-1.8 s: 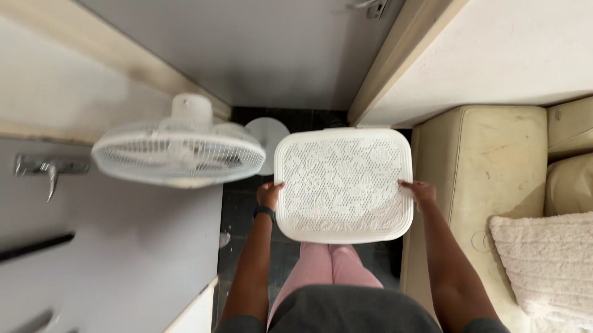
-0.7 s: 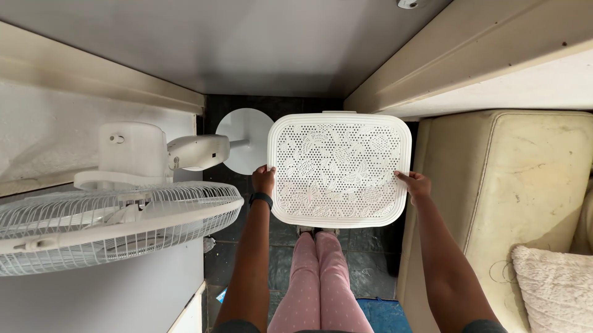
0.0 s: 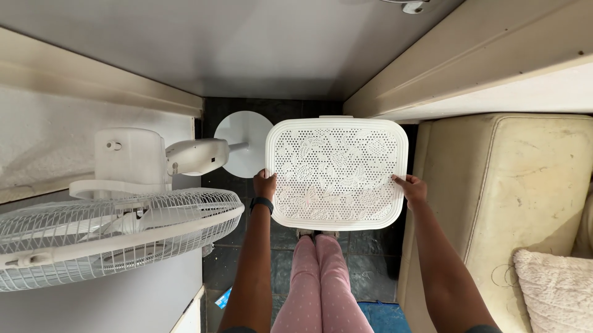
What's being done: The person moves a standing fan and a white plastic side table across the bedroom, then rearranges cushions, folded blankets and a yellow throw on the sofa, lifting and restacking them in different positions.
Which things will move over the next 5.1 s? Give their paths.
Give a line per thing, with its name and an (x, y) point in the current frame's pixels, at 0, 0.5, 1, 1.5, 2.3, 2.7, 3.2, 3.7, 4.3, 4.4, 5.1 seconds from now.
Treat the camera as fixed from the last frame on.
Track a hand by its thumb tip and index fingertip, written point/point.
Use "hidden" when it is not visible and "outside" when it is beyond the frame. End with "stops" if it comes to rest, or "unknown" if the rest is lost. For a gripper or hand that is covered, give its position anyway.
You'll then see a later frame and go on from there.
white plastic laundry hamper: (336, 174) (336, 171) (328, 170) (324, 173) (284, 211) (306, 192) stops
left hand: (276, 173)/(273, 172) (277, 175)/(275, 171) (273, 175)/(271, 171) (288, 216)/(278, 197) (290, 320)/(291, 294) outside outside outside outside outside outside
right hand: (393, 176)/(399, 176) (394, 178)/(401, 174) (391, 180)/(397, 174) (367, 214)/(389, 184) outside outside outside outside outside outside outside

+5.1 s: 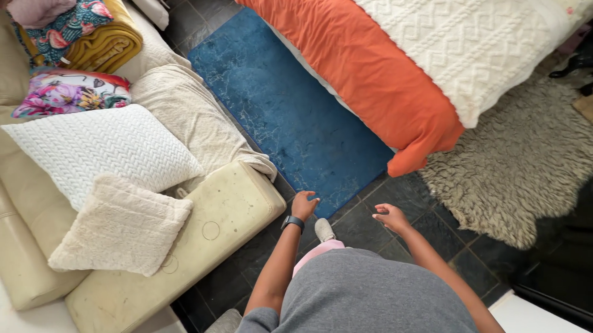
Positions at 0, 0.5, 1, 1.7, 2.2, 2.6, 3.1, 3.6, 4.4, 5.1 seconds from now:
left hand: (318, 199)/(313, 194) (309, 168)/(304, 165) (294, 111)/(288, 113) (262, 61)/(258, 66) (210, 28)/(209, 33) (182, 1)/(182, 8) outside outside outside (56, 5)/(75, 18)
right hand: (371, 215)/(374, 205) (360, 169)/(363, 162) (340, 90)/(341, 87) (302, 39)/(304, 40) (249, 2)/(253, 5) outside outside outside outside outside

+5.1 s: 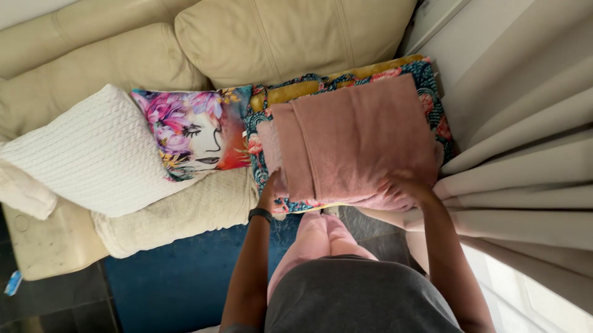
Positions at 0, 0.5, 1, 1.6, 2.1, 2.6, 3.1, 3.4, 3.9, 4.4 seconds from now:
stack of folded pink blankets: (350, 143) (347, 145) (347, 147) (349, 151) (366, 154) (375, 154) stops
left hand: (274, 173)/(277, 175) (270, 151)/(276, 155) (265, 145)/(269, 148) (278, 155)/(270, 149) (286, 140)/(286, 131) (304, 135)/(294, 130) (302, 136)/(282, 142) (297, 134)/(282, 140) (294, 137)/(292, 145) (298, 137)/(297, 141)
right hand: (389, 179)/(384, 184) (429, 155)/(431, 160) (430, 155)/(433, 160) (422, 145)/(419, 149) (430, 152)/(424, 155) (435, 148)/(429, 152) (436, 145)/(430, 149) stops

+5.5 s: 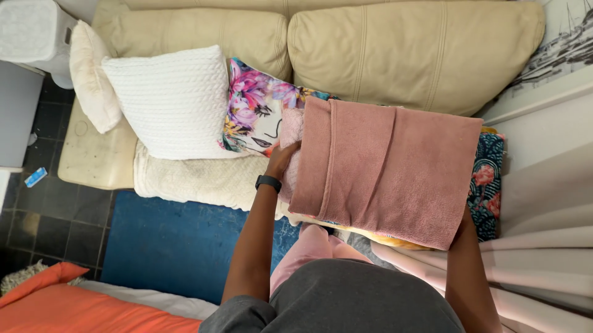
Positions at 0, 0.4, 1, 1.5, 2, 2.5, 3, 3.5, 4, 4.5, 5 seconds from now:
stack of folded pink blankets: (383, 170) (343, 122) (274, 33) (269, 26) (262, 27) stops
flamingo print seat cushion: (341, 159) (341, 159) (341, 159) (341, 159) (322, 135) (340, 137) (446, 150) (431, 160) (433, 168) (372, 162) (225, 22)
flamingo print seat cushion: (485, 185) (485, 185) (485, 185) (485, 185) (485, 185) (485, 185) (485, 185) (453, 106) (459, 114) (427, 113) hidden
left hand: (297, 144)/(297, 145) (268, 104)/(274, 109) (233, 54)/(220, 33) (248, 75)/(240, 51) (294, 160)/(284, 153) (292, 160)/(293, 156) (377, 177)/(378, 175) (374, 183)/(370, 181) (378, 182)/(377, 181) (331, 158)/(326, 156) (202, 67)/(186, 46)
right hand: (449, 166)/(436, 162) (423, 129)/(412, 128) (341, 52)/(351, 50) (328, 82)/(332, 69) (374, 166)/(387, 161) (368, 174)/(379, 172) (477, 190)/(489, 183) (465, 193)/(474, 190) (468, 201)/(475, 196) (417, 203)/(428, 196) (341, 91)/(353, 77)

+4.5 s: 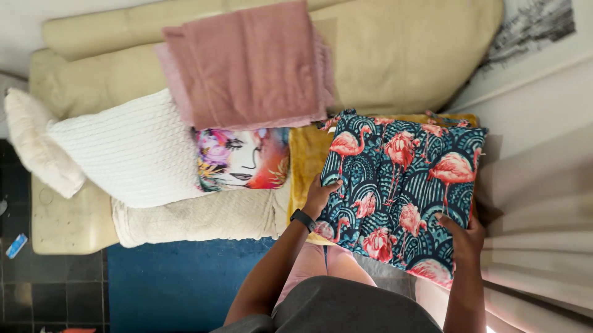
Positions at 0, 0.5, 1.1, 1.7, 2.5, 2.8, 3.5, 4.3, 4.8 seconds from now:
flamingo print seat cushion: (397, 192) (279, 89) (236, 58) (231, 61) (157, 80) stops
folded mustard yellow blanket: (310, 166) (310, 166) (310, 166) (310, 166) (310, 166) (353, 142) (353, 125) (356, 112) (367, 125)
left hand: (341, 181)/(334, 178) (194, 122)/(169, 99) (234, 112)/(211, 82) (230, 120)/(204, 94) (301, 197)/(293, 191) (287, 192)/(275, 189) (271, 145)/(260, 145) (261, 125)/(273, 125) (275, 119)/(288, 121)
right hand: (440, 217)/(449, 208) (357, 125)/(368, 107) (291, 116)/(290, 82) (335, 170)/(343, 155) (446, 181)/(446, 175) (451, 153)/(448, 150) (436, 115)/(435, 116) (418, 61)/(409, 65) (432, 77)/(423, 80)

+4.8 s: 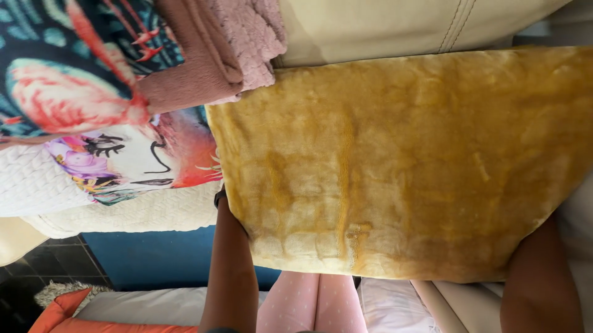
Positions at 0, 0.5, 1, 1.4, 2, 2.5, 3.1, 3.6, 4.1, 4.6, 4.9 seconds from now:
folded mustard yellow blanket: (394, 166) (397, 246) outside outside outside outside outside outside outside outside outside
left hand: (250, 151)/(271, 153) (270, 183)/(291, 189) (213, 265)/(236, 264) (147, 298)/(174, 291) outside outside outside outside outside outside outside
right hand: (518, 125)/(502, 121) (549, 233)/(532, 218) (485, 305)/(471, 279) (390, 269)/(382, 247) (238, 255)/(243, 231) (89, 244)/(103, 227) outside outside outside outside outside

